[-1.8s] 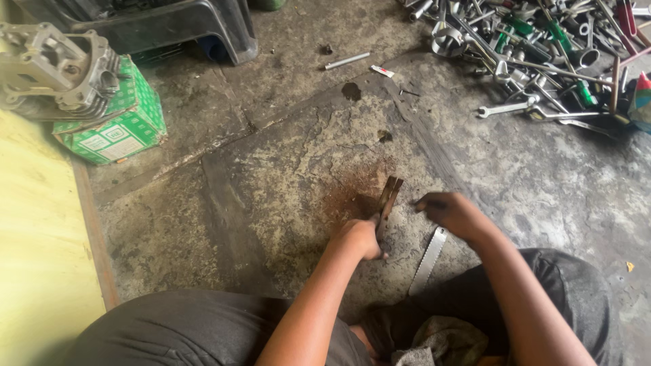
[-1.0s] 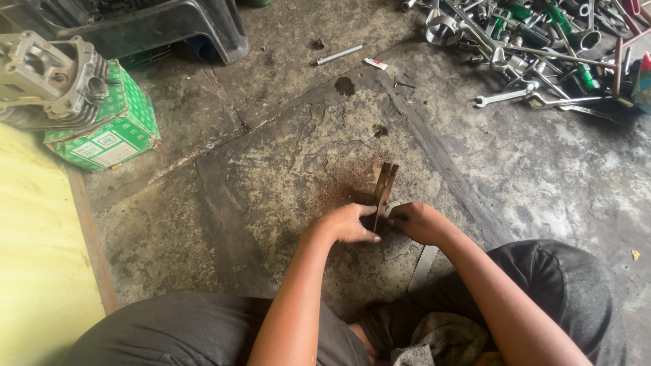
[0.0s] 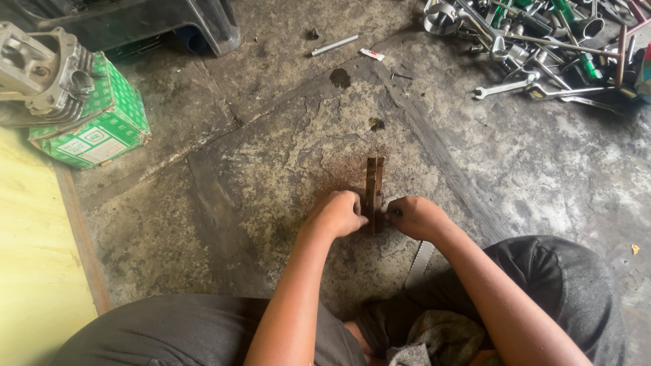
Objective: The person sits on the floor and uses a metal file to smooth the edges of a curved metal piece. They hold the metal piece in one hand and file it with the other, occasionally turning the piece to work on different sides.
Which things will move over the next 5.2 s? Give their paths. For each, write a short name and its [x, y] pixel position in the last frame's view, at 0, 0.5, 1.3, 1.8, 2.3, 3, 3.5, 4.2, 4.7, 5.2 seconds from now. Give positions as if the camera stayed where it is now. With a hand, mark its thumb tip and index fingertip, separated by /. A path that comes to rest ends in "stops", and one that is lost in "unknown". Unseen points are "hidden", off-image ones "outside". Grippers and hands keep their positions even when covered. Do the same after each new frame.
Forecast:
curved rusty metal brake shoe: [373, 193] [371, 207] [374, 213] [373, 211] [374, 208] [378, 212] [388, 199] [388, 197] [389, 191] [389, 186]
small thin metal file: [388, 212] [387, 213] [386, 213] [389, 208] [388, 206] [391, 205] [410, 207] [394, 216] [403, 195] [396, 201]
left hand: [362, 224]/[353, 218] [361, 226]/[359, 219] [363, 230]/[359, 228] [372, 215]/[362, 218] [365, 221]/[360, 222] [369, 217]/[363, 220] [356, 227]/[348, 219] [377, 232]/[377, 205] [367, 233]/[381, 184] [360, 213]/[365, 219]
right hand: [388, 218]/[391, 218] [386, 218]/[387, 216] [385, 221]/[394, 221] [384, 217]/[390, 217] [385, 212]/[390, 212] [393, 207]/[397, 206] [404, 210]/[413, 213] [388, 220]/[390, 219] [396, 199]/[406, 200] [393, 204]/[395, 204]

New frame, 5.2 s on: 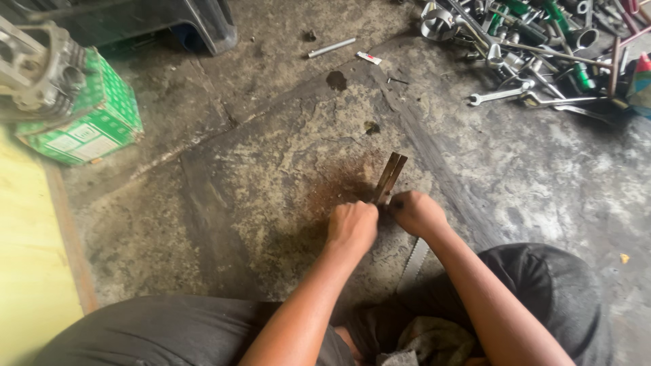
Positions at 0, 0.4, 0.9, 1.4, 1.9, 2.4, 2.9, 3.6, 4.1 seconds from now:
left hand: [355, 216]/[360, 222] [371, 218]/[366, 218] [365, 221]/[367, 222] [367, 225]/[366, 224] [378, 221]/[366, 221] [371, 227]/[365, 223] [374, 226]/[365, 223] [372, 228]/[363, 225] [369, 230]/[365, 225]

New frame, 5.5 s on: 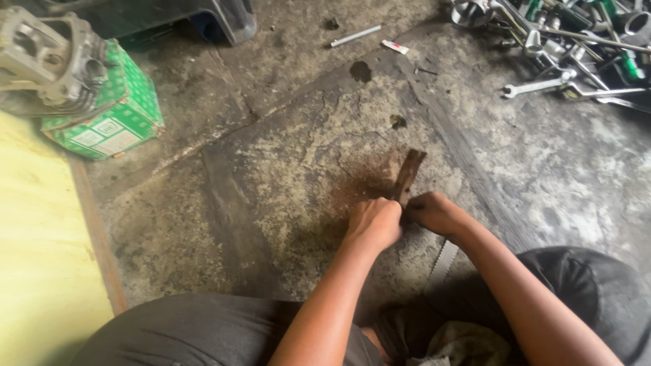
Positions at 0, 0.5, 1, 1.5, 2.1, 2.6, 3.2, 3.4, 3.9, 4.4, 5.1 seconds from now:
curved rusty metal brake shoe: [404, 184] [404, 183] [401, 184] [400, 184] [401, 183] [399, 182] [400, 183] [399, 183] [395, 184] [402, 185] [402, 163]
small thin metal file: [411, 207] [414, 205] [411, 201] [414, 194] [412, 200] [412, 196] [409, 197] [409, 199] [408, 194] [407, 208] [460, 138]
left hand: [390, 226]/[390, 221] [392, 228]/[389, 224] [390, 226]/[387, 222] [396, 227]/[388, 224] [392, 227]/[389, 223] [390, 226]/[386, 224] [390, 228]/[388, 225] [386, 228]/[385, 225] [390, 228]/[386, 227] [395, 221]/[390, 217] [395, 189]/[392, 191]
right hand: [406, 212]/[403, 212] [410, 207]/[410, 205] [405, 202]/[409, 202] [411, 198]/[412, 201] [405, 202]/[412, 205] [406, 197]/[412, 200] [405, 203]/[411, 203] [404, 203]/[404, 204] [405, 197]/[411, 200] [401, 215]/[410, 213] [461, 135]/[455, 153]

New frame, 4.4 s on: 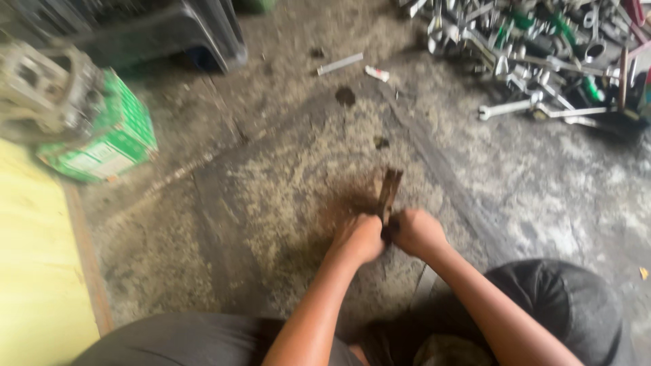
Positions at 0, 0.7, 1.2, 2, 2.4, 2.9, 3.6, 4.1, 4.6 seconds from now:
curved rusty metal brake shoe: [388, 203] [386, 182] [400, 194] [382, 206] [384, 215] [387, 208] [393, 194] [402, 187] [405, 196]
small thin metal file: [395, 225] [439, 157] [431, 177] hidden hidden hidden [449, 154] [433, 161] [421, 167]
left hand: [382, 238]/[377, 234] [380, 207]/[378, 209] [377, 227]/[375, 225] [335, 171]/[331, 185] [336, 171]/[334, 182] [352, 179]/[343, 189] [397, 197]/[396, 205] [401, 199]/[397, 206] [400, 210]/[396, 218]
right hand: [388, 232]/[397, 230] [440, 155]/[436, 171] [443, 150]/[426, 160] [400, 181]/[395, 200] [392, 207]/[388, 215] [390, 184]/[383, 196] [454, 147]/[441, 157] [440, 159]/[427, 167] [426, 168]/[421, 173]

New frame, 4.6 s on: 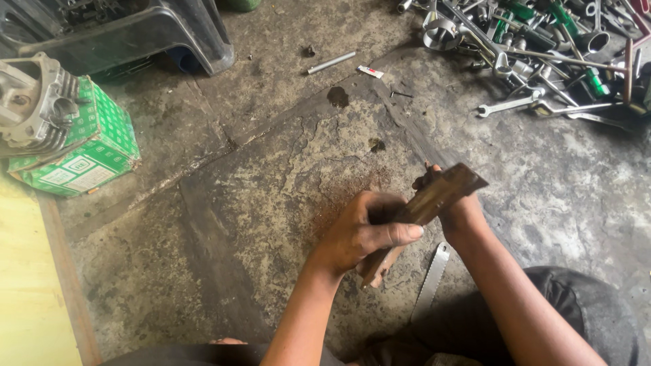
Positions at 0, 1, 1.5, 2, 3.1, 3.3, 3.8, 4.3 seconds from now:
curved rusty metal brake shoe: [415, 213] [422, 242] [401, 202] [386, 185] [378, 188] [384, 190] [374, 195] [367, 205]
small thin metal file: [428, 169] [426, 172] [427, 163] [425, 161] [414, 174] [415, 176] [407, 173] [408, 174]
left hand: [411, 233]/[404, 237] [401, 272]/[401, 273] [403, 220]/[389, 215] [391, 205]/[371, 200] [368, 168]/[388, 185] [382, 173]/[383, 194] [372, 174]/[372, 194] [357, 176]/[376, 193]
right hand: [433, 169]/[428, 175] [433, 169]/[424, 179] [438, 165]/[426, 174] [432, 166]/[418, 167] [423, 168]/[411, 176] [425, 170]/[414, 172] [419, 172]/[408, 175] [416, 172]/[406, 174]

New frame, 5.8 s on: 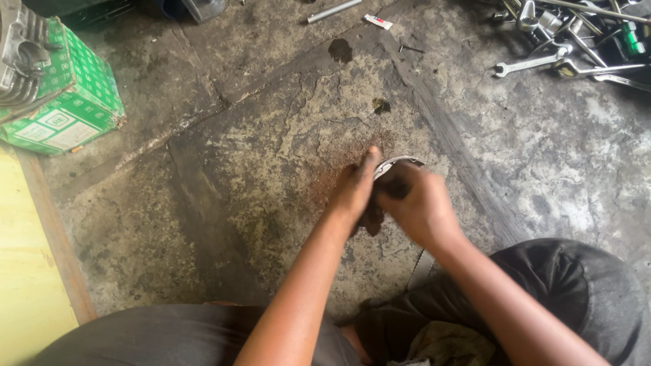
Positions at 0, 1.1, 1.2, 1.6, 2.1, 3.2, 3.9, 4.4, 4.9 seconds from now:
curved rusty metal brake shoe: [376, 181] [378, 174] [380, 175] [388, 175] [392, 171] [386, 169] [389, 165] [393, 173] [389, 177]
small thin metal file: [387, 188] [416, 145] [409, 149] [423, 143] [408, 160] [416, 147] [393, 181] [409, 173] [414, 150]
left hand: [373, 145]/[370, 168] [375, 154]/[392, 162] [378, 153]/[390, 158] [382, 152]/[390, 163] [387, 154]/[394, 158] [380, 155]/[383, 152] [386, 152]/[397, 150] [391, 159]/[402, 153] [385, 156]/[395, 158]
right hand: [381, 196]/[385, 190] [415, 153]/[420, 145] [406, 159]/[412, 154] [418, 151]/[418, 149] [403, 169]/[403, 162] [411, 154]/[415, 148] [389, 191]/[396, 184] [405, 179]/[406, 173] [408, 156]/[415, 156]

